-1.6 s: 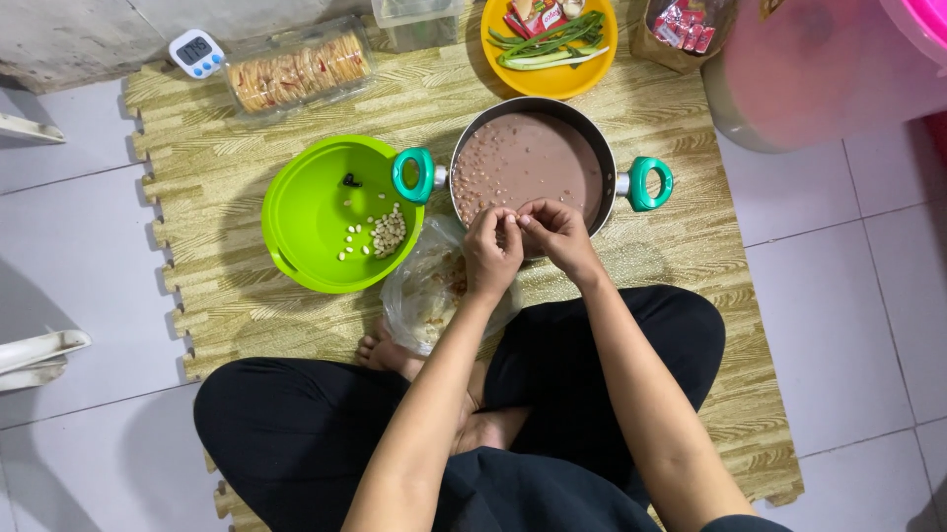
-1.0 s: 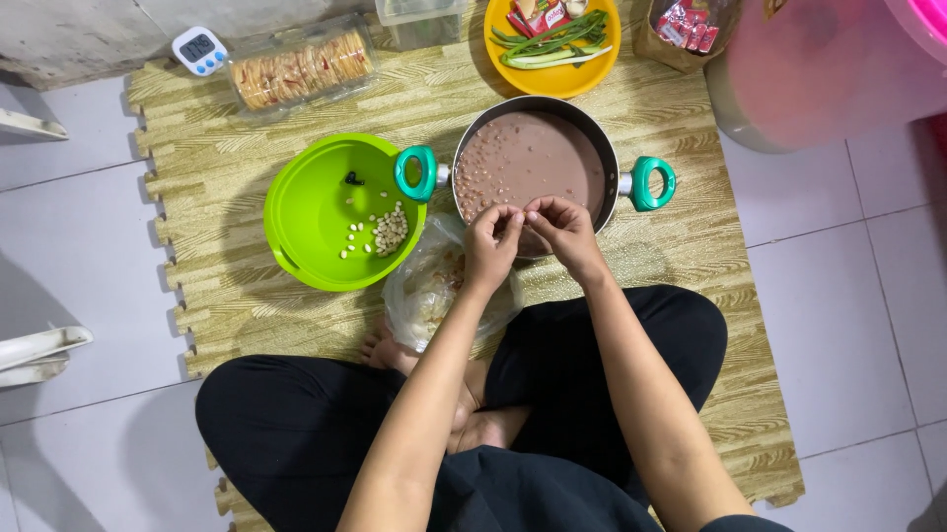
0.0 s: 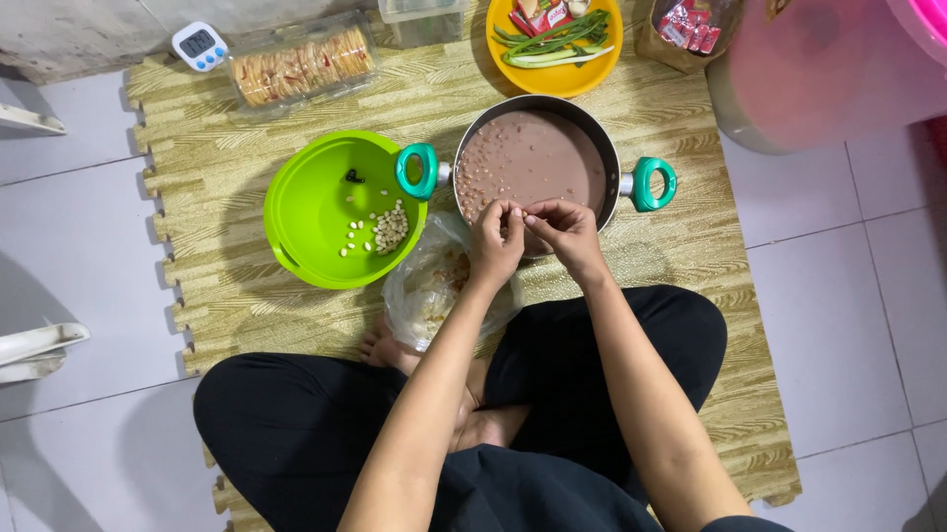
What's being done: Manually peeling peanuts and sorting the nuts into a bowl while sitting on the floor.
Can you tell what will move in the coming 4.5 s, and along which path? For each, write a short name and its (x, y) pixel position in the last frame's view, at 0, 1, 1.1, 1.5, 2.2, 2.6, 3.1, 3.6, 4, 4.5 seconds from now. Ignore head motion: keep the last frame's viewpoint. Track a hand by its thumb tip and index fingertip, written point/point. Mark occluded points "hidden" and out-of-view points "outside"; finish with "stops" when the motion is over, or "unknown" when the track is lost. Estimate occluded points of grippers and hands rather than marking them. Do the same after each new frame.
single peanut: (525, 216) (528, 218) (528, 219) (532, 212) (531, 211) (525, 212) (535, 211) (539, 208) (438, 225) (412, 221)
left hand: (516, 211)/(523, 214) (520, 210)/(523, 214) (520, 208)/(525, 215) (518, 209)/(523, 215) (529, 213)/(529, 211) (521, 214)/(525, 213) (520, 213)/(523, 215) (509, 223)/(512, 230) (466, 285)/(472, 282) (465, 292)/(467, 280)
right hand: (522, 221)/(526, 210) (524, 221)/(526, 209) (523, 222)/(526, 208) (534, 210)/(532, 199) (532, 210)/(533, 201) (524, 217)/(525, 208) (534, 208)/(534, 198) (542, 207)/(541, 199) (440, 227)/(438, 218) (410, 233)/(407, 220)

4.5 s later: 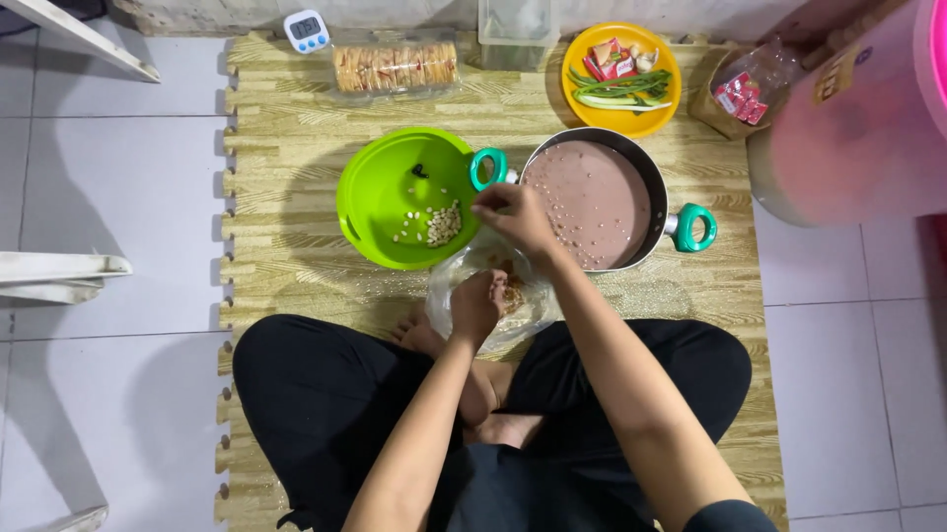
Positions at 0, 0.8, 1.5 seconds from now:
left hand: (501, 289)/(504, 277) (560, 263)/(563, 233) (566, 239)/(562, 223)
right hand: (472, 219)/(471, 208) (582, 255)/(577, 236) (585, 223)/(573, 215)

